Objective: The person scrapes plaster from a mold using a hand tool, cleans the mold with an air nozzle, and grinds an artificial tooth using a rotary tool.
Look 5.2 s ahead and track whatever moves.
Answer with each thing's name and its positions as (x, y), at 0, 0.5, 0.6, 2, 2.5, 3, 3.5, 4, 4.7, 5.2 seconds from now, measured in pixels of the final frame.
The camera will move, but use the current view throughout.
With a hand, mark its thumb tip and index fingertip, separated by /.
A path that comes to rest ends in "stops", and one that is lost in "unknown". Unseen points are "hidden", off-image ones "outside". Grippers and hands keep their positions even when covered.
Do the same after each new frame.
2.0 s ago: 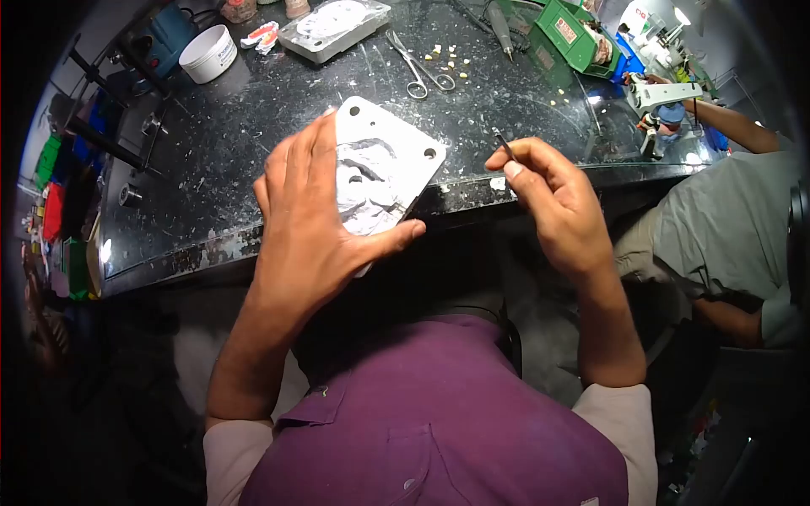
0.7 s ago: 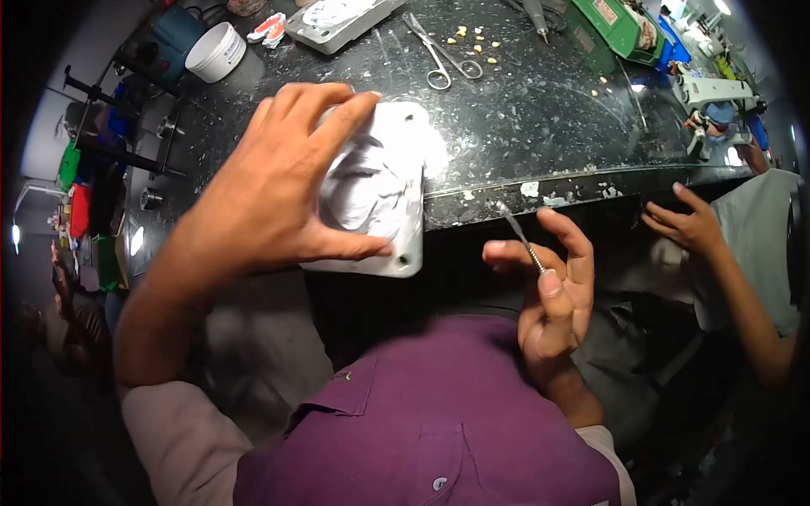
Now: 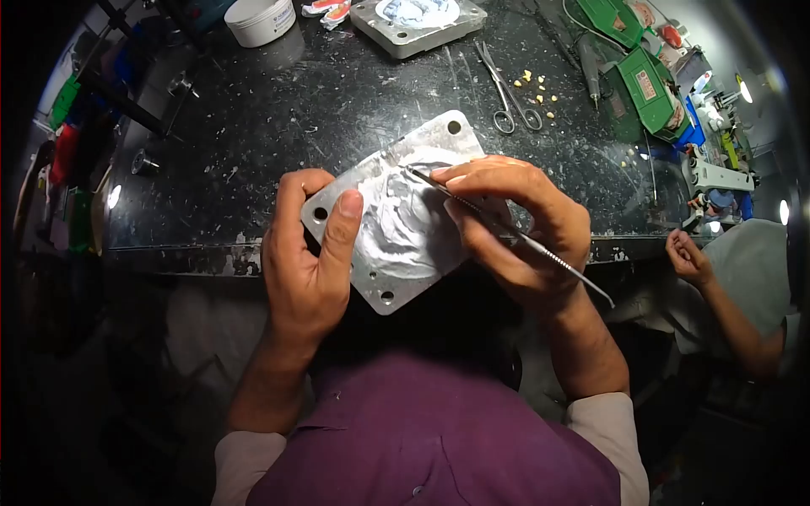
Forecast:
thin metal carving tool: (513, 231) (494, 243) (485, 244) (535, 195) (537, 205) (525, 224) (522, 226) (517, 243) (499, 252) (522, 253)
left hand: (352, 190)/(339, 193) (399, 241)/(342, 199) (396, 239)/(344, 200) (391, 200)/(353, 168) (391, 199)/(352, 171) (391, 199)/(350, 174) (390, 200)/(351, 176) (389, 200)/(350, 176) (387, 216)/(346, 181) (386, 216)/(345, 182)
right hand: (458, 208)/(456, 184) (445, 229)/(447, 213) (443, 223)/(447, 212) (480, 197)/(481, 184) (492, 207)/(497, 195) (474, 215)/(477, 200) (475, 215)/(476, 200) (466, 223)/(475, 211) (451, 232)/(461, 217) (457, 220)/(460, 215)

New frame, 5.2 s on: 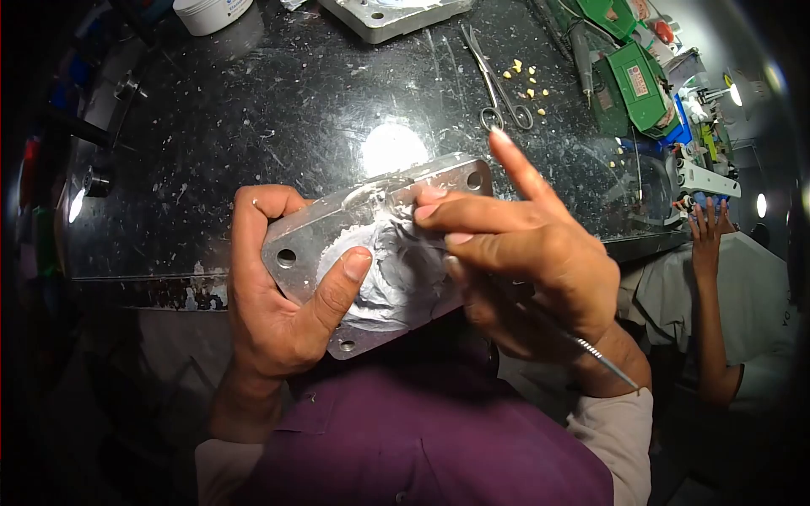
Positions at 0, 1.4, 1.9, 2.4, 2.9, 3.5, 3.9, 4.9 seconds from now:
metal mold half filled with white plaster: (386, 254) (376, 278) (368, 270) (367, 264) (359, 257) (351, 259) (352, 260) (368, 249)
thin metal carving tool: (524, 302) (481, 340) (445, 332) (426, 323) (403, 371) (414, 322) (406, 323) (402, 352)
left hand: (360, 252)/(307, 208) (407, 361)/(308, 312) (384, 355)/(274, 186) (383, 341)/(281, 193) (388, 320)/(275, 190) (389, 336)/(276, 189) (388, 338)/(275, 190) (408, 322)/(280, 186)
right hand: (446, 257)/(454, 260) (409, 317)/(406, 305) (375, 308)/(366, 299) (364, 307)/(368, 311) (369, 315)/(377, 337) (375, 293)/(361, 286) (359, 296)/(351, 291) (353, 304)/(346, 287)

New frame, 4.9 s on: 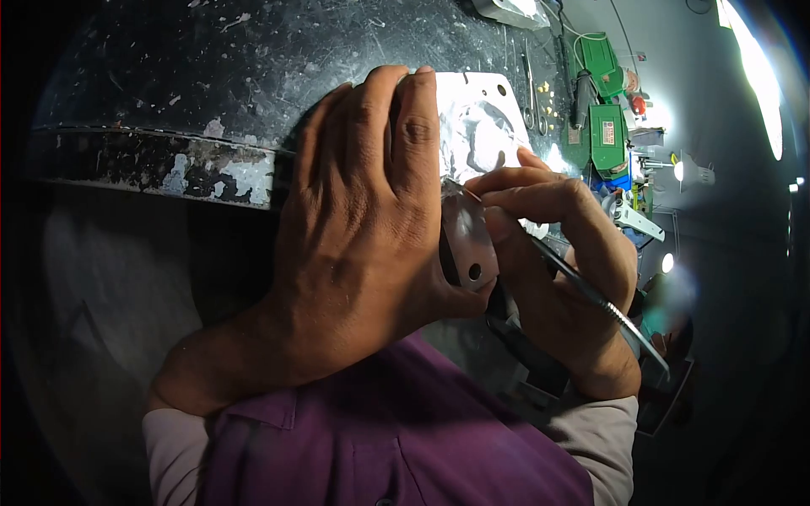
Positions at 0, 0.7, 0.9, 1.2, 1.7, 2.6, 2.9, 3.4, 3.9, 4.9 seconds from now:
thin metal carving tool: (562, 266) (568, 266) (576, 263) (579, 261) (567, 279) (568, 260) (576, 257) (566, 249) (562, 238) (566, 249)
left hand: (454, 266)/(443, 71) (468, 255)/(438, 73) (461, 263)/(443, 76) (440, 268)/(436, 73) (475, 262)/(440, 74) (432, 263)/(447, 75) (434, 259)/(449, 75) (448, 256)/(459, 74) (420, 271)/(438, 77) (449, 266)/(437, 76)
right hand: (485, 222)/(488, 201) (497, 212)/(494, 205) (498, 216)/(497, 211) (505, 213)/(501, 203) (496, 218)/(494, 204) (494, 216)/(495, 206) (496, 223)/(503, 213) (496, 213)/(499, 203) (498, 219)/(499, 211) (490, 206)/(507, 201)

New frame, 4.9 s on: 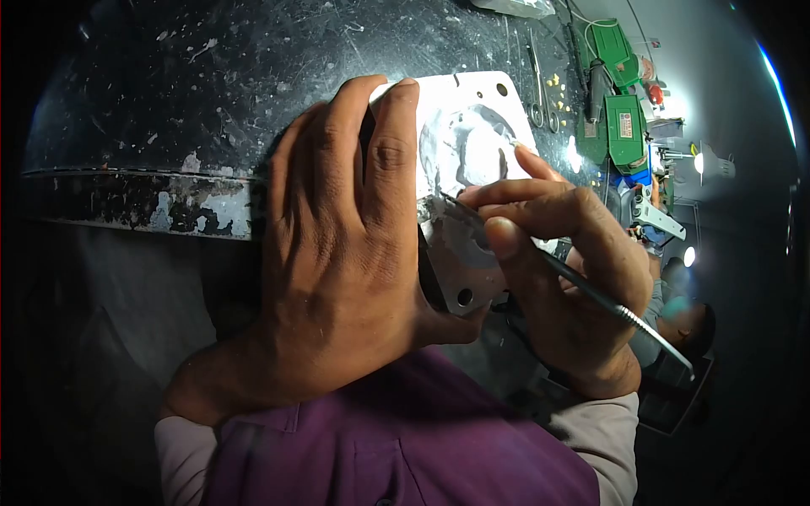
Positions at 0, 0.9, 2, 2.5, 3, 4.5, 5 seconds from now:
metal mold half filled with white plaster: (476, 183) (488, 208) (477, 211) (473, 222) stops
thin metal carving tool: (570, 275) (537, 325) (563, 331) (532, 349) (514, 359) (506, 353) (492, 348)
left hand: (450, 282)/(418, 82) (473, 288)/(515, 92) (420, 257)/(508, 123) (438, 280)/(478, 131) (430, 279)/(484, 138) (436, 270)/(475, 145) (434, 274)/(472, 146)
right hand: (485, 226)/(504, 219) (487, 308)/(510, 298) (500, 300)/(516, 298) (482, 319)/(521, 313) (469, 313)/(501, 320) (474, 314)/(499, 318) (463, 314)/(487, 321)

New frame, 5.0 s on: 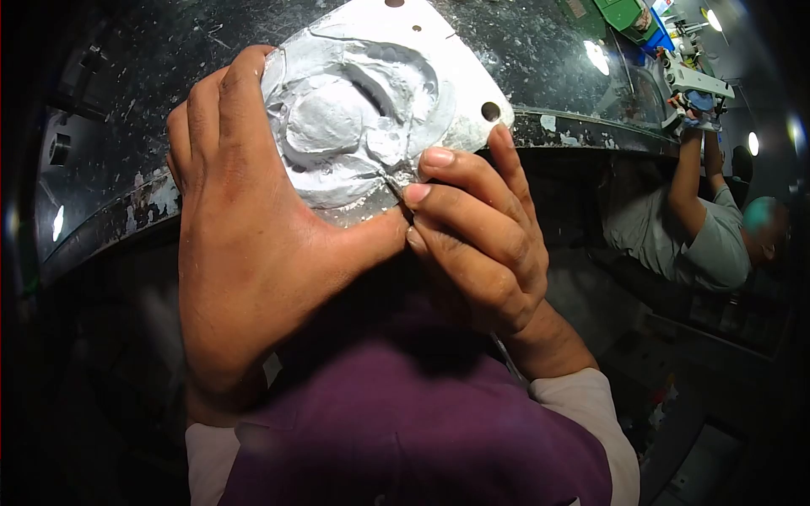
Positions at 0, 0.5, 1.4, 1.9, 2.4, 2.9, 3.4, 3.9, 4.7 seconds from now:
metal mold half filled with white plaster: (353, 116) (354, 117) (357, 118) (321, 69) (315, 64) (333, 79) (364, 77) (308, 65) (326, 26)
thin metal carving tool: (453, 272) (471, 277) (506, 284) (525, 140) (392, 65) (393, 109) (374, 103) (386, 115) outside
left hand: (359, 196)/(278, 43) (360, 192)/(276, 46) (380, 189)/(273, 50) (234, 123)/outside (342, 217)/(246, 0) (347, 198)/(236, 18) (344, 168)/(256, 26) (339, 192)/(243, 0) (357, 174)/outside
right hand: (398, 232)/(418, 229) (407, 221)/(431, 213) (440, 214)/(469, 201) (412, 138)/(416, 111) (323, 123)/(307, 82) (338, 155)/(327, 114) (333, 133)/(318, 94) (336, 127)/(318, 107) (344, 58)/(328, 23)

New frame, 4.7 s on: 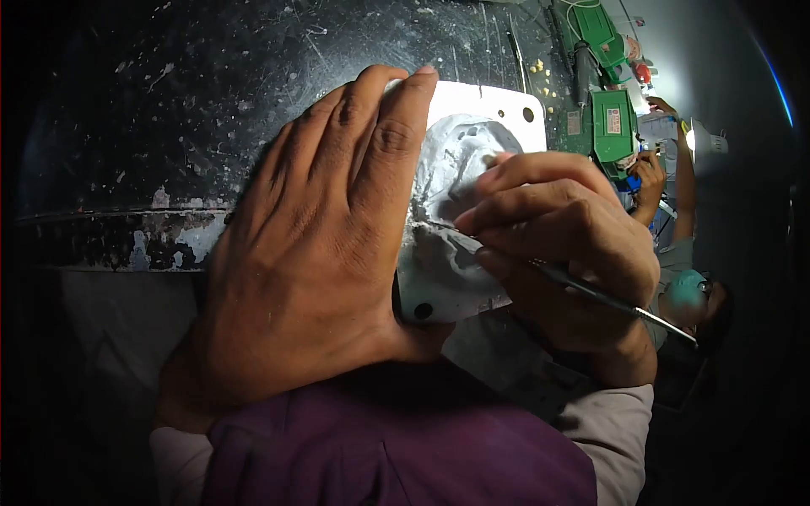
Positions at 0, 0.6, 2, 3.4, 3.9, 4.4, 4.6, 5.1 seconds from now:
metal mold half filled with white plaster: (471, 202) hidden (441, 220) (445, 220) (443, 217) (447, 225) stops
thin metal carving tool: (559, 275) (530, 292) (559, 231) (541, 274) (508, 354) (500, 353) (472, 355) (489, 361)
right hand: (473, 247)/(493, 238) (471, 281)/(491, 275) (456, 249)/(464, 230) (459, 248)/(471, 250) (442, 315)/(470, 307) (441, 315)/(466, 315) (427, 324)/(454, 327) (435, 320)/(452, 320)

